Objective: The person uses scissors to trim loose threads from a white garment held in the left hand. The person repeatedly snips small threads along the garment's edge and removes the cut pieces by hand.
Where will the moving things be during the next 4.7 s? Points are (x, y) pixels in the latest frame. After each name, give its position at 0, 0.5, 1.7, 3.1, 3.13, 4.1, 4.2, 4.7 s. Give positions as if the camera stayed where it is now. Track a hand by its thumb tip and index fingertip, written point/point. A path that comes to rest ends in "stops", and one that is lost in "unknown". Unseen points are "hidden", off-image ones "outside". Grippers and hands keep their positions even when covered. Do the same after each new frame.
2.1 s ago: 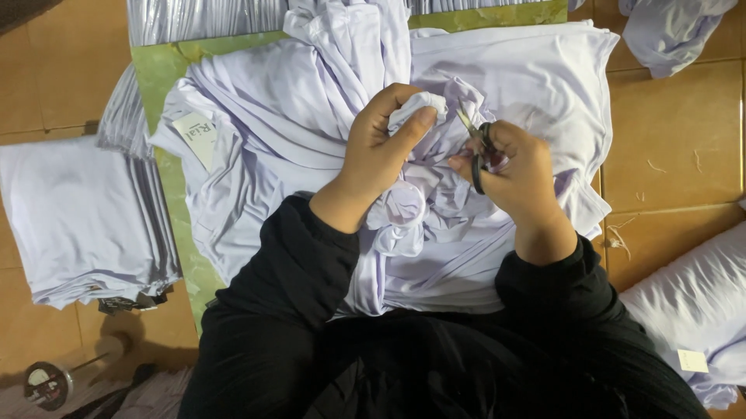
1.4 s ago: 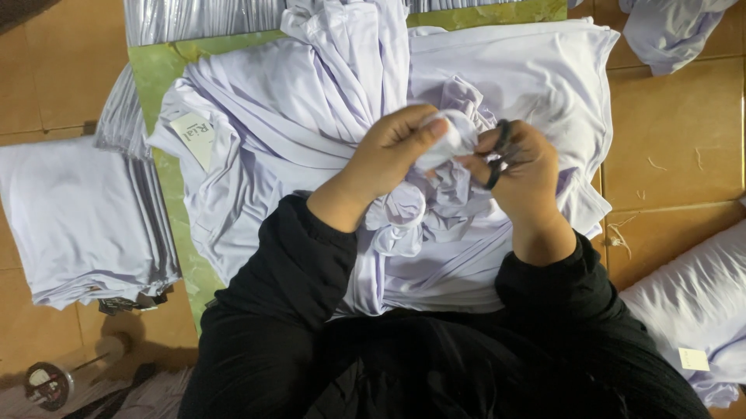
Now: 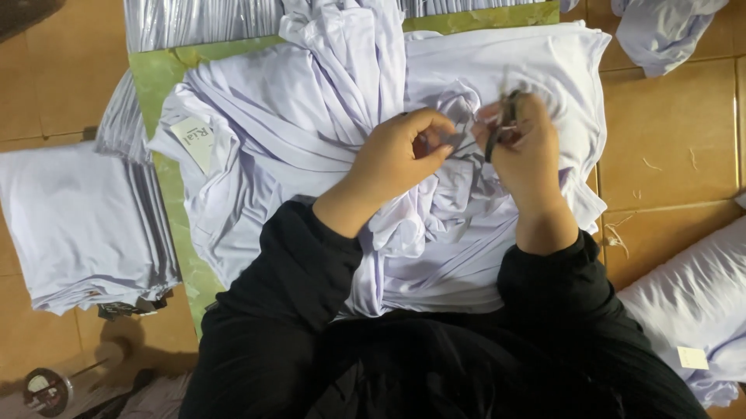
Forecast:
black-handled scissors: (501, 119) (492, 124) (524, 135) (469, 140) (472, 140) (471, 144) (471, 144) (496, 142)
left hand: (449, 153)/(453, 130) (452, 156)/(446, 135) (448, 139)/(447, 150) (412, 108)/(409, 134) (411, 108)/(408, 134) (430, 123)/(428, 142) (429, 123)/(429, 142) (436, 125)/(439, 140)
right hand: (470, 126)/(488, 111) (463, 136)/(484, 123) (474, 135)/(494, 130) (464, 163)/(483, 147) (464, 158)/(484, 146) (478, 153)/(483, 153) (476, 153)/(485, 154) (472, 142)/(491, 143)

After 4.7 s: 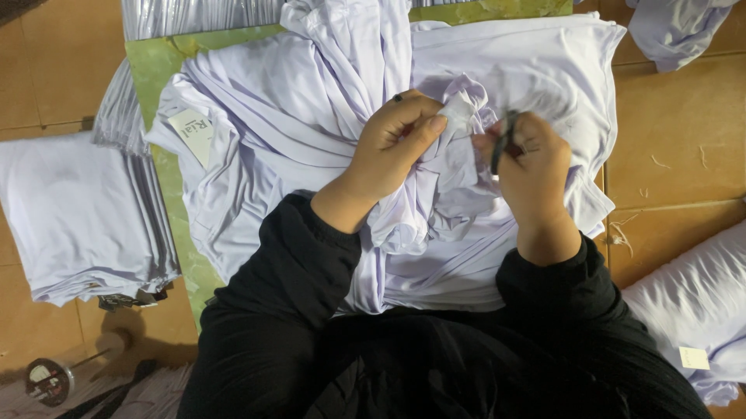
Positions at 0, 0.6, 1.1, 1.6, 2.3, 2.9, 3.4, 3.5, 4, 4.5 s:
black-handled scissors: (504, 137) (481, 133) (484, 131) (486, 132) (583, 108) (564, 109) (590, 107) (600, 111) (516, 130) (523, 129)
left hand: (443, 120)/(446, 136) (413, 92)/(406, 118) (420, 100)/(431, 118) (422, 105)/(431, 125) (434, 178)/(437, 194) (439, 113)/(445, 99) (449, 143)/(446, 109) (452, 142)/(449, 113) (442, 131)/(449, 128) (437, 111)/(442, 119)
right hand: (479, 137)/(499, 138) (489, 148)/(494, 139) (484, 139)/(498, 140) (485, 143)/(499, 143) (563, 111)/(545, 94) (517, 111)/(534, 100) (543, 104)/(574, 67) (559, 103)/(591, 75) (474, 137)/(495, 128) (480, 125)/(501, 124)

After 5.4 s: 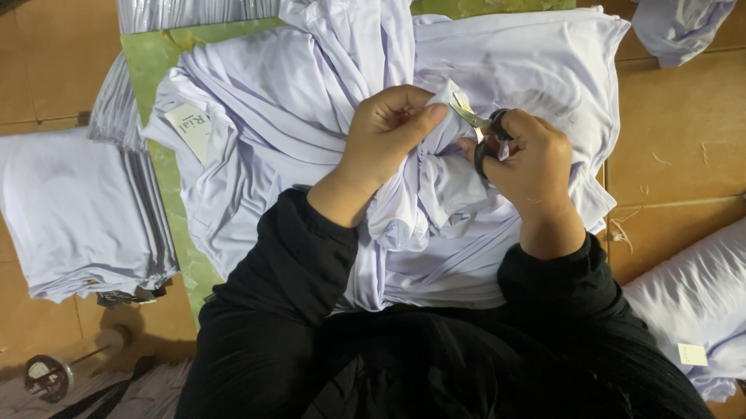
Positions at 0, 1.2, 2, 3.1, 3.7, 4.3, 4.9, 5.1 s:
black-handled scissors: (483, 129) (537, 127) (555, 117) (528, 143) (474, 135) (476, 133) (519, 125) (523, 140)
white garment: (431, 166) (443, 175) (448, 175) (439, 175) (428, 165) (427, 166) (432, 167) (437, 171)
left hand: (442, 108)/(444, 112) (462, 138)/(465, 123) (458, 145)/(461, 143) (468, 156)/(467, 151) (431, 103)/(443, 102) (438, 108)/(447, 109) (444, 112)/(451, 111) (453, 126)/(460, 115)
right hand: (468, 139)/(490, 132) (478, 146)/(500, 132) (492, 139)/(510, 129) (470, 140)/(506, 140) (455, 148)/(489, 152) (459, 144)/(493, 147) (478, 125)/(496, 121) (467, 145)/(491, 134)

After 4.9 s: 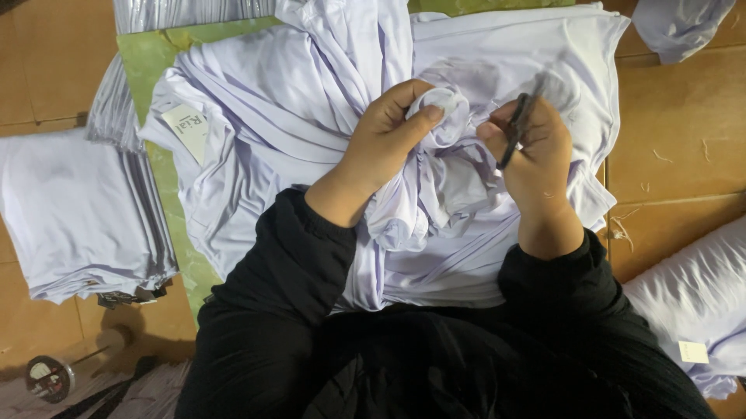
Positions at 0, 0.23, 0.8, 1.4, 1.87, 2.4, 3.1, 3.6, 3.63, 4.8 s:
black-handled scissors: (519, 122) (523, 138) (527, 138) (614, 99) (626, 99) (560, 100) (530, 132) (527, 129) (523, 130) (512, 154)
white garment: (431, 165) (436, 170) (437, 173) (445, 174) (444, 172) (440, 165) (442, 166) (440, 172) (440, 172) (436, 178)
left hand: (443, 110)/(450, 109) (452, 125)/(459, 113) (445, 133)/(446, 134) (452, 140)/(446, 141) (447, 138)/(439, 102) (427, 123)/(429, 121) (438, 139)/(450, 102) (450, 133)/(464, 124) (448, 130)/(461, 121) (468, 143)/(465, 147)
right hand: (477, 123)/(495, 119) (466, 143)/(491, 132) (482, 134)/(495, 133) (554, 100)/(582, 57) (598, 94)/(608, 58) (563, 96)/(542, 82) (476, 134)/(501, 123) (474, 134)/(495, 123) (471, 138)/(492, 123) (465, 147)/(494, 145)

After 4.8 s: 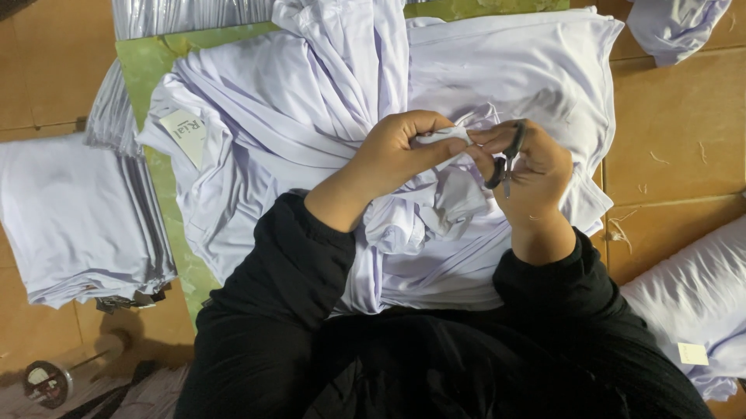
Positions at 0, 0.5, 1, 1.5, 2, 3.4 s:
black-handled scissors: (508, 156) (533, 133) (470, 134) (472, 134) (488, 128) (510, 132)
white garment: (434, 179) (432, 178) (418, 167) (421, 169) stops
left hand: (465, 145)/(462, 149) (459, 142)/(454, 145) (434, 101)/(430, 107) (440, 113)/(437, 118) (424, 97)/(421, 109) (430, 102)/(434, 110)
right hand: (462, 148)/(491, 146) (488, 117)/(514, 124) (452, 147)/(479, 143) (455, 149)/(481, 145) (459, 143)/(492, 140) (475, 130)/(496, 120)

